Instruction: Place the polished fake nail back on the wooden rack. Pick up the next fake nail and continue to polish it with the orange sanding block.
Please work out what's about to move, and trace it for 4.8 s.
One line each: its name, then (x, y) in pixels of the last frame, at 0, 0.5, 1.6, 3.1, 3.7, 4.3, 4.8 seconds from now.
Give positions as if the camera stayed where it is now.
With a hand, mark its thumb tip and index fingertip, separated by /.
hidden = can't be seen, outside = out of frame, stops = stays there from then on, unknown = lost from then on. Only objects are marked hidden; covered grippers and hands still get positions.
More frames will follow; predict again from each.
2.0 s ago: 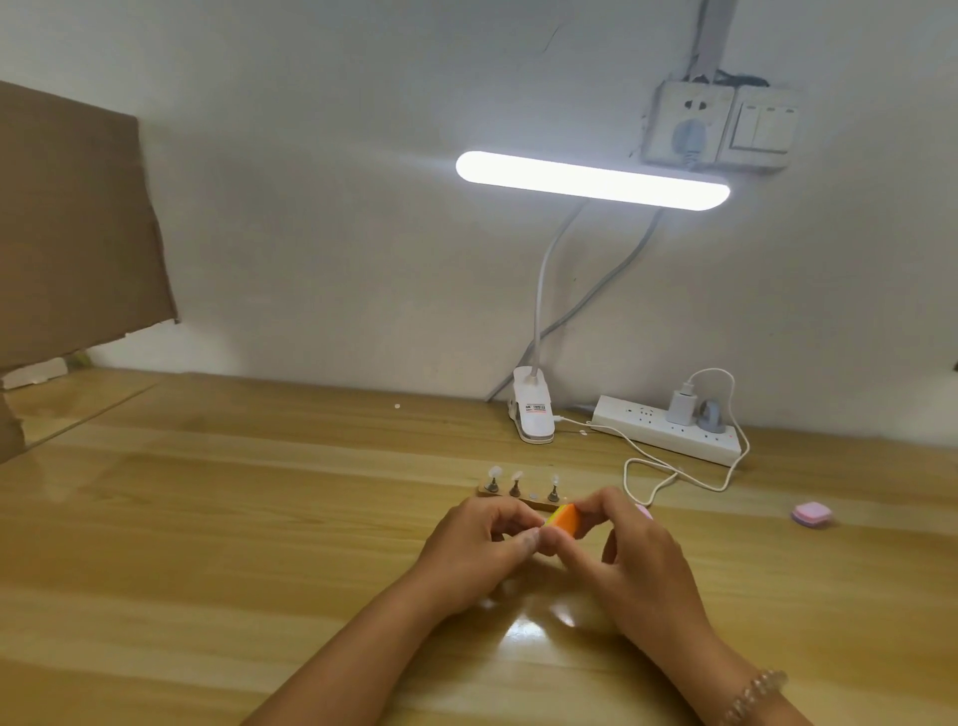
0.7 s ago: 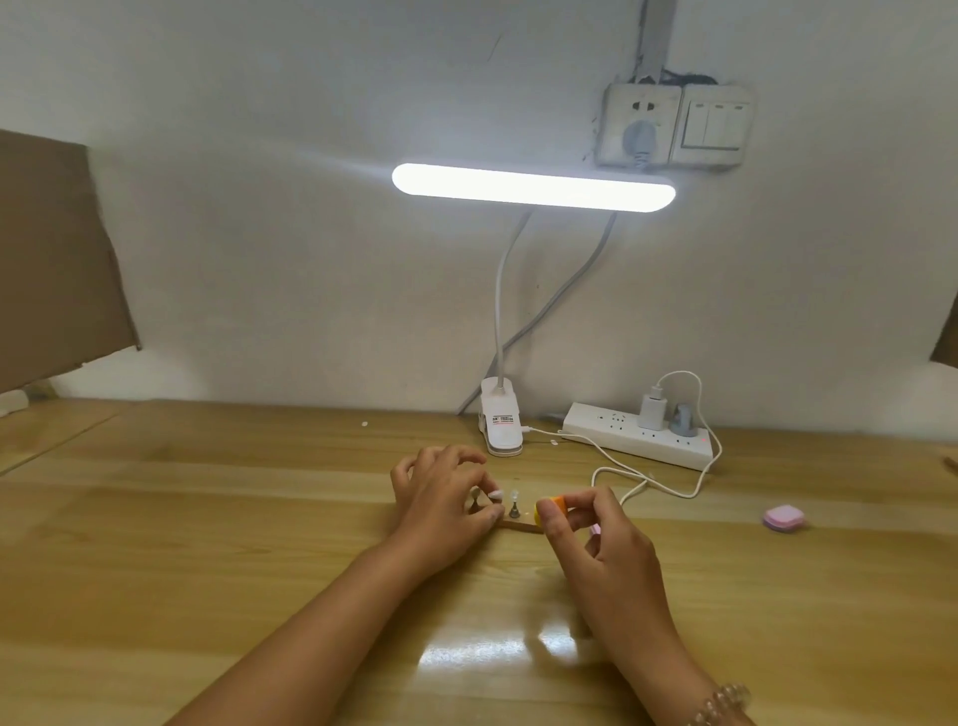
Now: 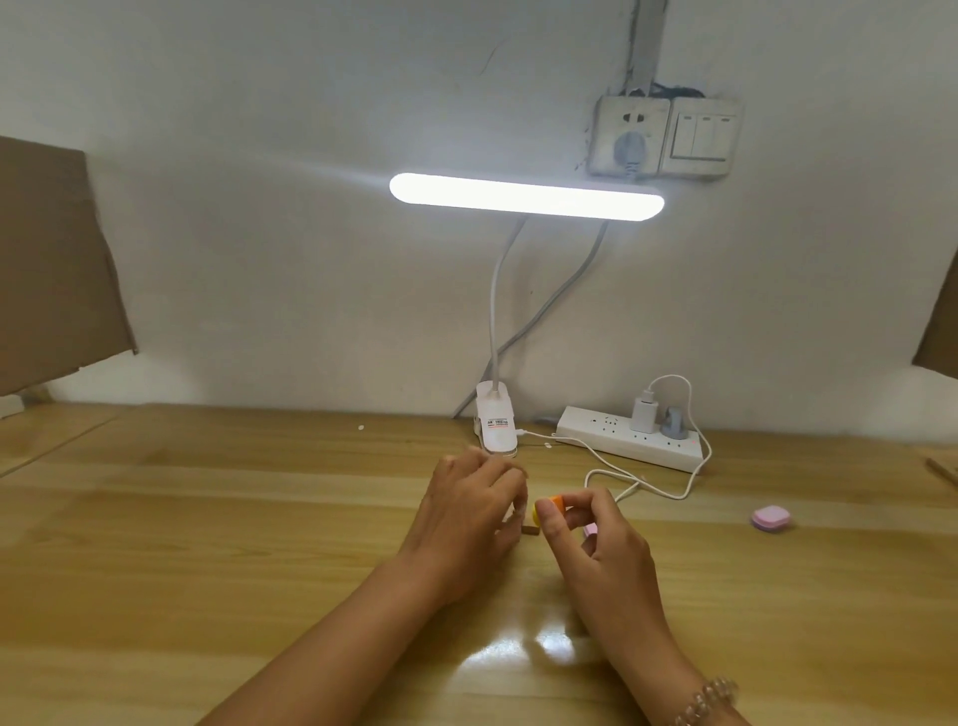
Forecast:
orange sanding block: (548, 509) (526, 540) (500, 569) (493, 565) (509, 543) (516, 536) (519, 536)
clear fake nail on metal stand: (499, 535) (493, 560) (476, 571) (472, 568) (484, 560) (492, 558) (493, 554)
left hand: (523, 510)/(524, 504) (510, 574)/(522, 584) (499, 577)/(508, 569) (494, 566)/(505, 566) (495, 554)/(516, 563) stops
right hand: (548, 511)/(554, 510) (497, 557)/(532, 549) (480, 582)/(516, 569) (477, 581)/(501, 563) (490, 562)/(514, 546) (492, 558)/(521, 546) (494, 556)/(523, 546)

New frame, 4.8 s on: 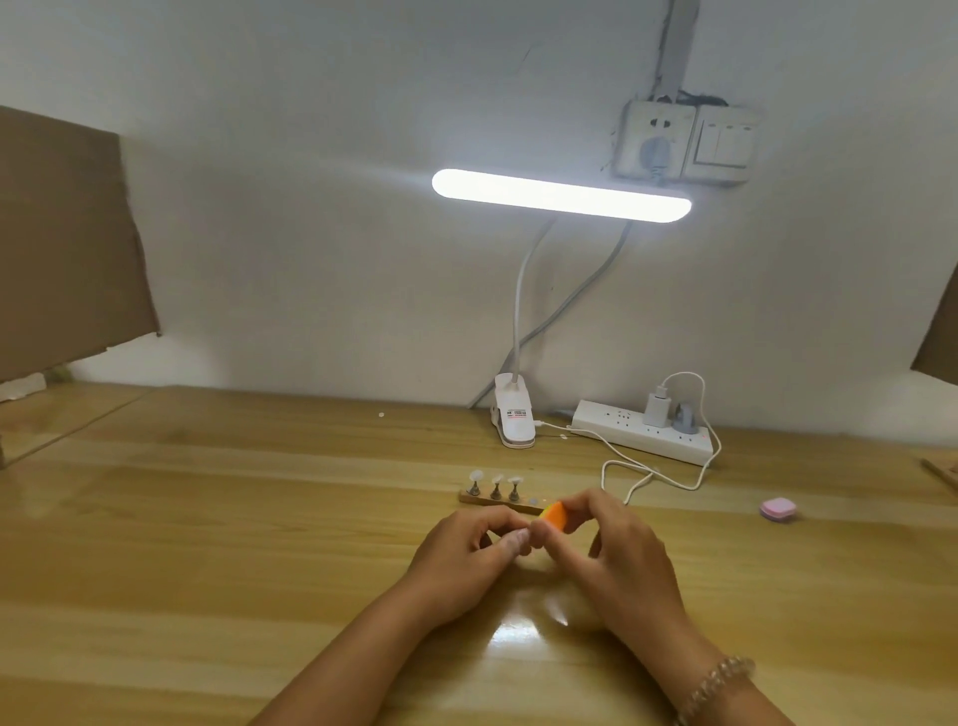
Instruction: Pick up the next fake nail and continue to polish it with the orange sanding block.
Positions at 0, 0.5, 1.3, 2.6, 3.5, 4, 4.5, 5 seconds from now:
orange sanding block: (552, 516) (557, 516) (553, 516) (549, 518) (531, 539) (536, 535) (541, 525) (526, 538)
right hand: (530, 534)/(554, 526) (533, 533)/(559, 525) (532, 535)/(557, 525) (526, 541)/(554, 518) (515, 557)/(543, 536) (525, 539)/(555, 544) (527, 534)/(541, 531) (511, 558)/(539, 535)

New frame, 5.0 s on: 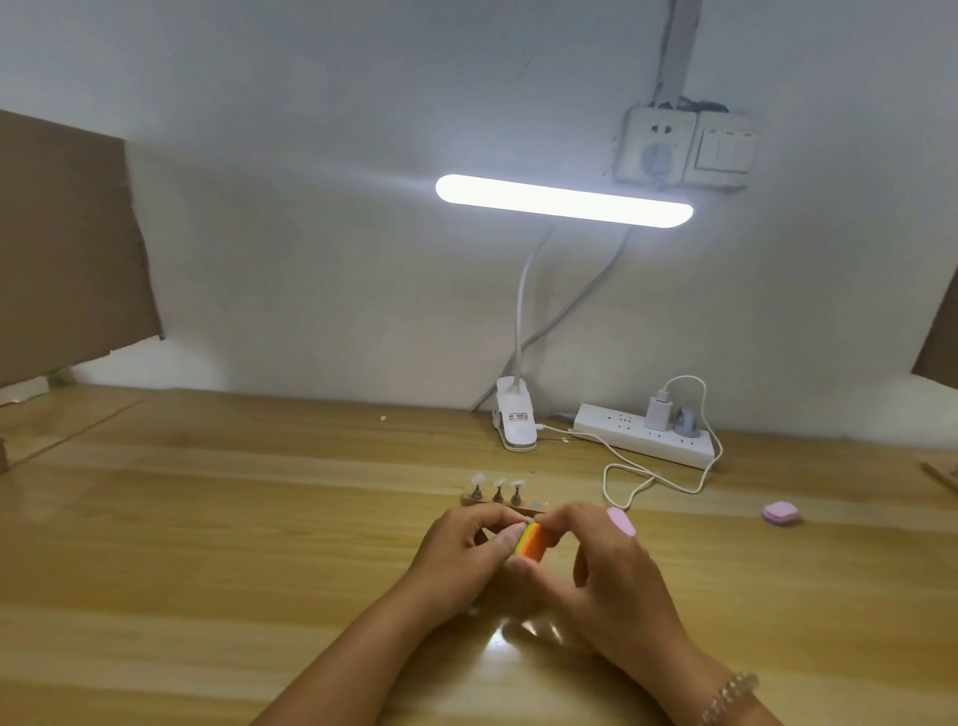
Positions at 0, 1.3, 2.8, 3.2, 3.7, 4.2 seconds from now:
orange sanding block: (530, 542) (536, 537) (547, 526) (539, 538) (537, 544) (529, 545)
right hand: (515, 562)/(543, 539) (518, 555)/(545, 540) (530, 539)/(551, 536) (522, 556)/(549, 532) (516, 569)/(547, 534) (514, 561)/(544, 545)

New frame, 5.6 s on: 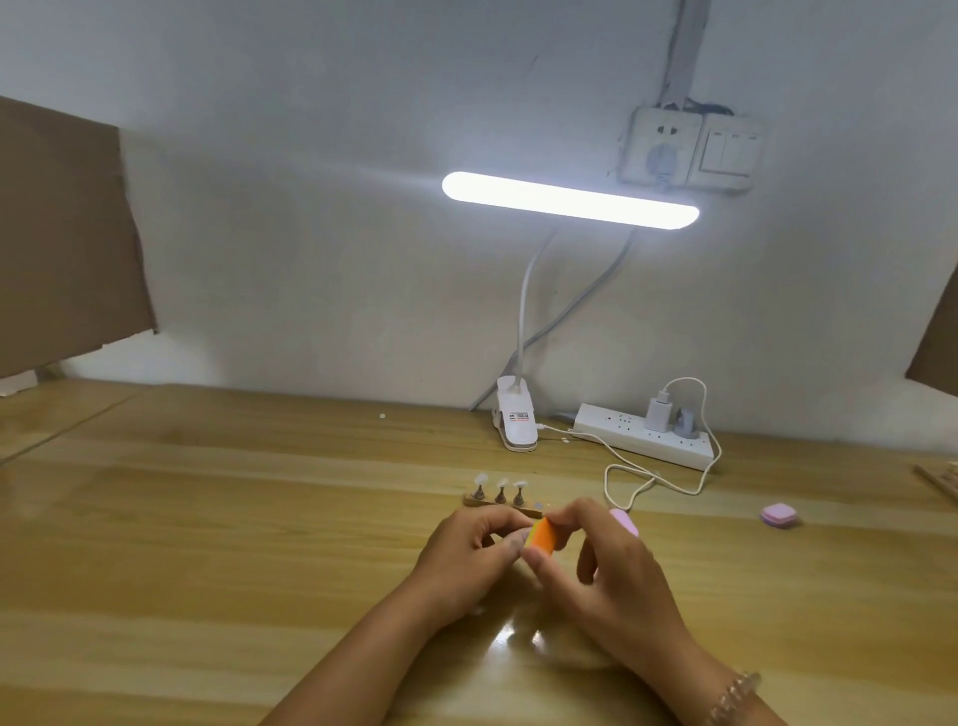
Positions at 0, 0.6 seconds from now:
orange sanding block: (540, 536) (561, 540)
clear fake nail on metal stand: (518, 539) (534, 507)
left hand: (534, 530)/(552, 535) (520, 521)/(537, 515)
right hand: (527, 552)/(551, 533) (536, 557)/(548, 510)

